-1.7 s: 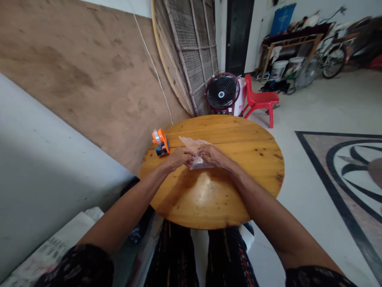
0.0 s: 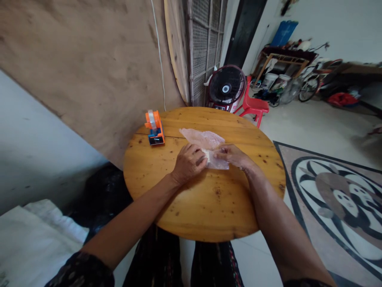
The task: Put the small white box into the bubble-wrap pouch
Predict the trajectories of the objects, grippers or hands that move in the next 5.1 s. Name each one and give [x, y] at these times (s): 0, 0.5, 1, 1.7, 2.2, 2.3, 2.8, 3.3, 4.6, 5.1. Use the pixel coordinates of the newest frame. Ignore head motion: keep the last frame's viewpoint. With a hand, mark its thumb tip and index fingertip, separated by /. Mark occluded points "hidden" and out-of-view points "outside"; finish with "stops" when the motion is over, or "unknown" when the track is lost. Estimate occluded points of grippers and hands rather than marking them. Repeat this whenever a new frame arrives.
bubble-wrap pouch with small white box: [208, 149] [207, 147] [209, 148] [205, 145] [202, 144] [201, 143] [200, 143] [201, 144] [206, 146] [205, 146]
left hand: [205, 158]/[204, 159] [205, 158]/[206, 157] [205, 160]/[209, 159] [204, 159]/[208, 151] [201, 162]/[205, 148] [201, 160]/[204, 150] [205, 158]/[202, 158] [202, 158]/[202, 159] [205, 152]/[198, 156] [205, 153]/[197, 157]
right hand: [213, 157]/[218, 157] [210, 152]/[215, 149] [214, 154]/[219, 152] [203, 149]/[209, 147] [203, 150]/[203, 146] [204, 151]/[203, 144] [209, 154]/[201, 140] [205, 144]/[203, 143] [205, 128]/[207, 130] [203, 129]/[206, 131]

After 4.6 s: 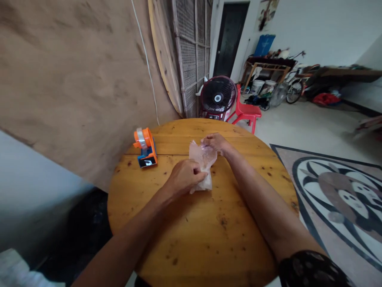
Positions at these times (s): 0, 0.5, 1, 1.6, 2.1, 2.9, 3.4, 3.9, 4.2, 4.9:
left hand: [203, 172]/[195, 179] [202, 173]/[194, 179] [202, 173]/[195, 179] [202, 174]/[194, 179] [202, 174]/[194, 180] [202, 174]/[194, 180] [202, 173]/[194, 180] [202, 173]/[195, 180] [203, 173]/[195, 180] [203, 175]/[200, 154]
right hand: [200, 142]/[203, 145] [198, 145]/[202, 146] [198, 145]/[200, 145] [200, 145]/[201, 144] [201, 143]/[202, 142] [204, 148]/[205, 146] [203, 145]/[205, 144] [203, 142]/[206, 140] stops

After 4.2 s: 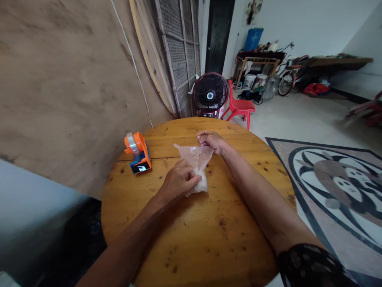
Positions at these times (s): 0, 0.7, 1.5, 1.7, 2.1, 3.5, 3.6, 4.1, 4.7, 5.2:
bubble-wrap pouch with small white box: [197, 166] [198, 168] [198, 170] [198, 170] [198, 170] [197, 171] [197, 171] [199, 173] [198, 170] [197, 171]
left hand: [198, 175]/[191, 182] [198, 176]/[194, 155] [200, 178]/[199, 165] [200, 178]/[199, 167] [200, 178]/[199, 167] [199, 178]/[201, 172] [199, 178]/[200, 170] stops
right hand: [198, 141]/[199, 137] [199, 141]/[199, 139] [200, 141]/[199, 142] [201, 142]/[200, 141] [203, 140]/[202, 137] [193, 155]/[192, 155] [192, 154]/[192, 155] [188, 154]/[188, 156] [198, 151]/[200, 149] [194, 156]/[200, 156]

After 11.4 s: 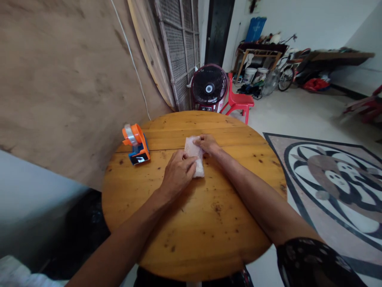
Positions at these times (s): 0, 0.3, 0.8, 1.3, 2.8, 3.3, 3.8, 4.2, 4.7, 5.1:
bubble-wrap pouch with small white box: [195, 156] [194, 156] [191, 154] [193, 155] [191, 164] [192, 162] stops
left hand: [193, 163]/[198, 160] [193, 163]/[197, 164] [192, 162]/[196, 162] [192, 163]/[191, 163] unknown
right hand: [194, 142]/[196, 144] [194, 140]/[197, 142] [189, 138]/[191, 140] [191, 141]/[196, 145] [191, 156]/[197, 157] stops

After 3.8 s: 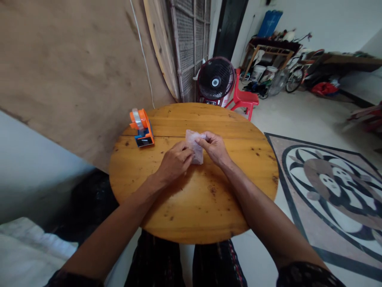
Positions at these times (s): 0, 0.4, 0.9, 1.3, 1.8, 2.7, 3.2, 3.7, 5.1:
bubble-wrap pouch with small white box: [195, 147] [194, 148] [194, 147] [195, 146] [194, 148] [193, 156] [192, 157] [191, 158] [193, 152]
left hand: [192, 155]/[193, 158] [189, 154]/[193, 154] [199, 162]/[193, 158] [194, 154]/[193, 160] [192, 154]/[192, 156] [193, 155]/[192, 154] [191, 155]/[189, 144] [187, 157]/[192, 155] [189, 155]/[191, 148]
right hand: [194, 139]/[200, 142] [194, 139]/[200, 142] [194, 139]/[200, 143] [195, 139]/[200, 142] [195, 143]/[199, 145] [197, 156]/[194, 157] [198, 159]/[194, 162] [198, 165]/[192, 163] [194, 167]/[193, 148]

